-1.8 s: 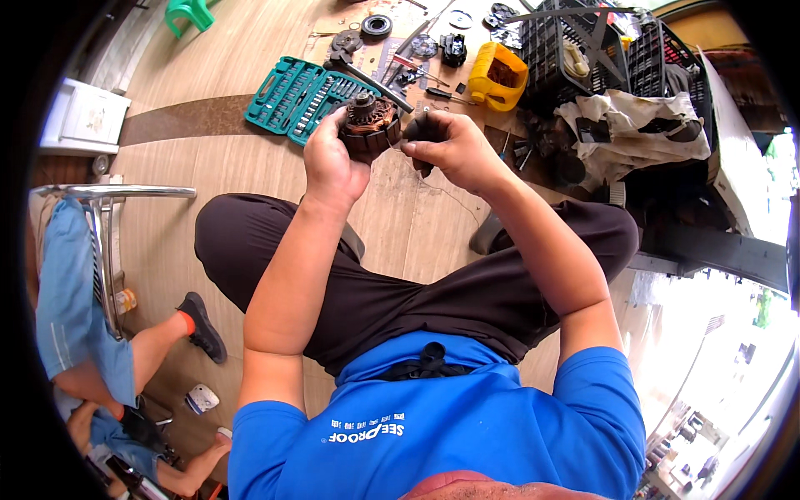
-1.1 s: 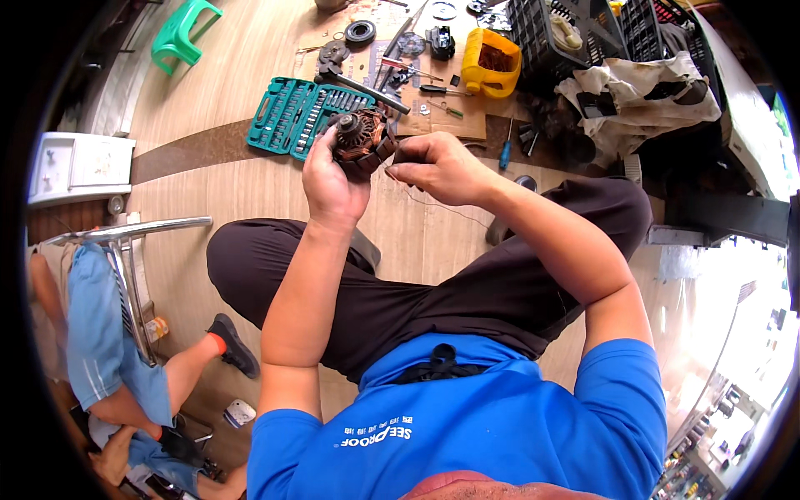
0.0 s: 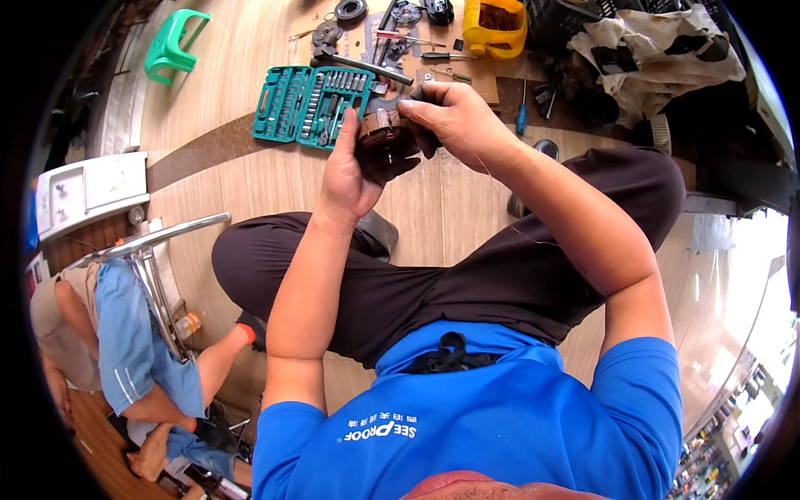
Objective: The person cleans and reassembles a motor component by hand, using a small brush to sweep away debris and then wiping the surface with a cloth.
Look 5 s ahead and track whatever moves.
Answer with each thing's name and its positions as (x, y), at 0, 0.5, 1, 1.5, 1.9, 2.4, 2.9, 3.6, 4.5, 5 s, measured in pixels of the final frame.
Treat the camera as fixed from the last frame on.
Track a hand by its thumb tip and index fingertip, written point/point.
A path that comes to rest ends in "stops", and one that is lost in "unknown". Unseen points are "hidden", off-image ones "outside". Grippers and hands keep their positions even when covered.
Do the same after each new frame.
copper-wound motor armature: (388, 135) (388, 141) (384, 141) (380, 127) (374, 126) (371, 125) (373, 136) (380, 110) (391, 127) (384, 123)
left hand: (342, 110)/(394, 106) (350, 113)/(405, 119) (347, 111)/(398, 112) (344, 107)/(389, 108) (351, 126)/(367, 98) (367, 155)/(361, 96) (375, 177)/(367, 107) (357, 142)/(362, 88) (410, 178)/(389, 102) (378, 142)/(370, 101)
right hand: (398, 104)/(399, 116) (398, 106)/(403, 113) (395, 120)/(390, 113) (403, 114)/(408, 113) (408, 127)/(414, 123) (419, 144)/(430, 127) (413, 155)/(416, 133) (396, 147)/(409, 102) (393, 158)/(419, 115) (394, 160)/(414, 115)

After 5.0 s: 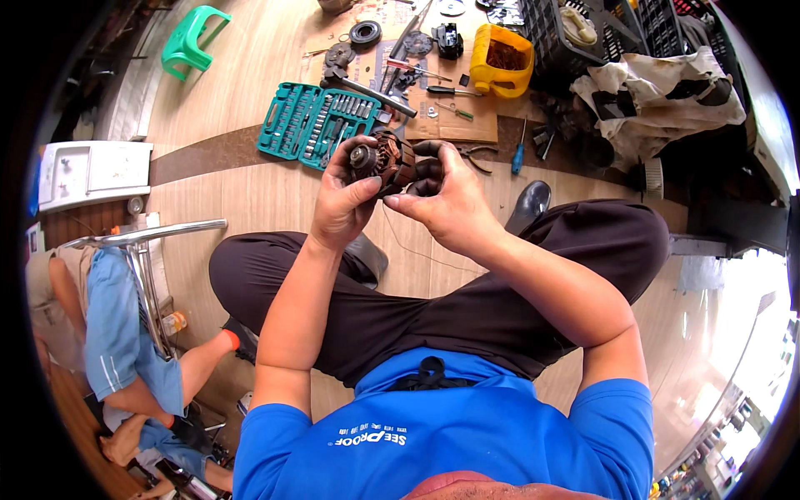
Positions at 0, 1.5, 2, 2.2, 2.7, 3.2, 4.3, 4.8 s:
copper-wound motor armature: (382, 162) (366, 158) (362, 161) (362, 161) (369, 153) (363, 154) (348, 143) (329, 138)
dark metal pliers: (474, 156) (474, 156) (474, 156) (474, 156) (474, 156) (474, 156) (473, 159) (503, 130)
left hand: (375, 181)/(372, 140) (344, 151)/(383, 140) (339, 152)/(381, 138) (338, 151)/(383, 135) (348, 157)/(360, 129) (365, 166)/(350, 123) (353, 151)/(337, 122) (340, 152)/(314, 115)
right hand: (389, 199)/(412, 156) (405, 180)/(397, 137) (403, 182)/(390, 139) (399, 187)/(384, 141) (408, 177)/(396, 162) (406, 204)/(400, 164) (481, 162)/(483, 154) (508, 130)/(503, 128)

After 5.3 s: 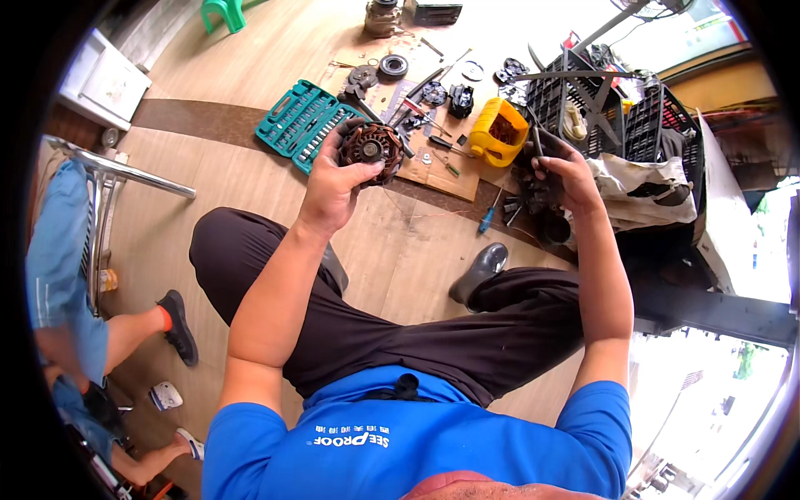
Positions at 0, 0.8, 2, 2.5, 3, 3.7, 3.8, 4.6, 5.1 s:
copper-wound motor armature: (371, 152) (400, 174) (374, 158) (381, 163) (380, 162) (381, 164) (383, 165) (393, 184) (403, 220)
dark metal pliers: (538, 147) (418, 172) (421, 198) (425, 204) (426, 201) (421, 208) (421, 209) (432, 179) (439, 169)
left hand: (377, 164)/(368, 123) (401, 188)/(396, 148) (388, 172)/(363, 130) (394, 179)/(370, 134) (397, 178)/(372, 134) (395, 182)/(368, 135) (396, 184)/(371, 137) (381, 197)/(392, 147) (383, 232)/(419, 180)
right hand: (542, 160)/(533, 134) (413, 195)/(426, 158) (437, 183)/(427, 221) (436, 190)/(430, 223) (440, 183)/(431, 219) (436, 193)/(420, 218) (435, 196)/(419, 221) (457, 179)/(437, 175) (449, 181)/(448, 186)

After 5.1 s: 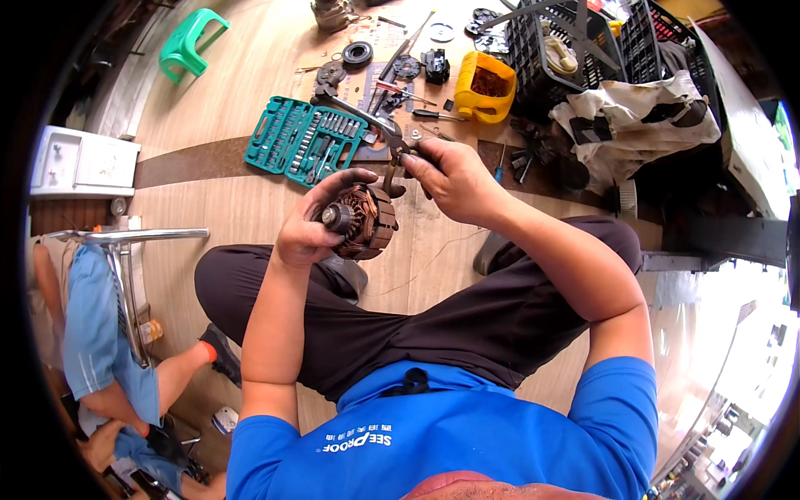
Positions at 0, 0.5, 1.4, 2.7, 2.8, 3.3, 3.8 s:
copper-wound motor armature: (360, 220) (370, 221) (337, 169) (342, 168) (335, 166) (299, 161) (317, 171)
dark metal pliers: (399, 150) (397, 153) (417, 153) (385, 194) (391, 181) (467, 127) (434, 148)
left hand: (336, 240)/(372, 171) (349, 241)/(383, 177) (342, 181)/(333, 141) (355, 181)/(322, 141) (349, 177)/(318, 141) (307, 166)/(292, 142) (324, 177)/(304, 153)
right hand: (405, 162)/(410, 166) (401, 166)/(418, 166) (416, 174)/(411, 179) (387, 203)/(391, 222) (392, 190)/(394, 208) (468, 137)/(479, 133) (434, 158)/(443, 146)

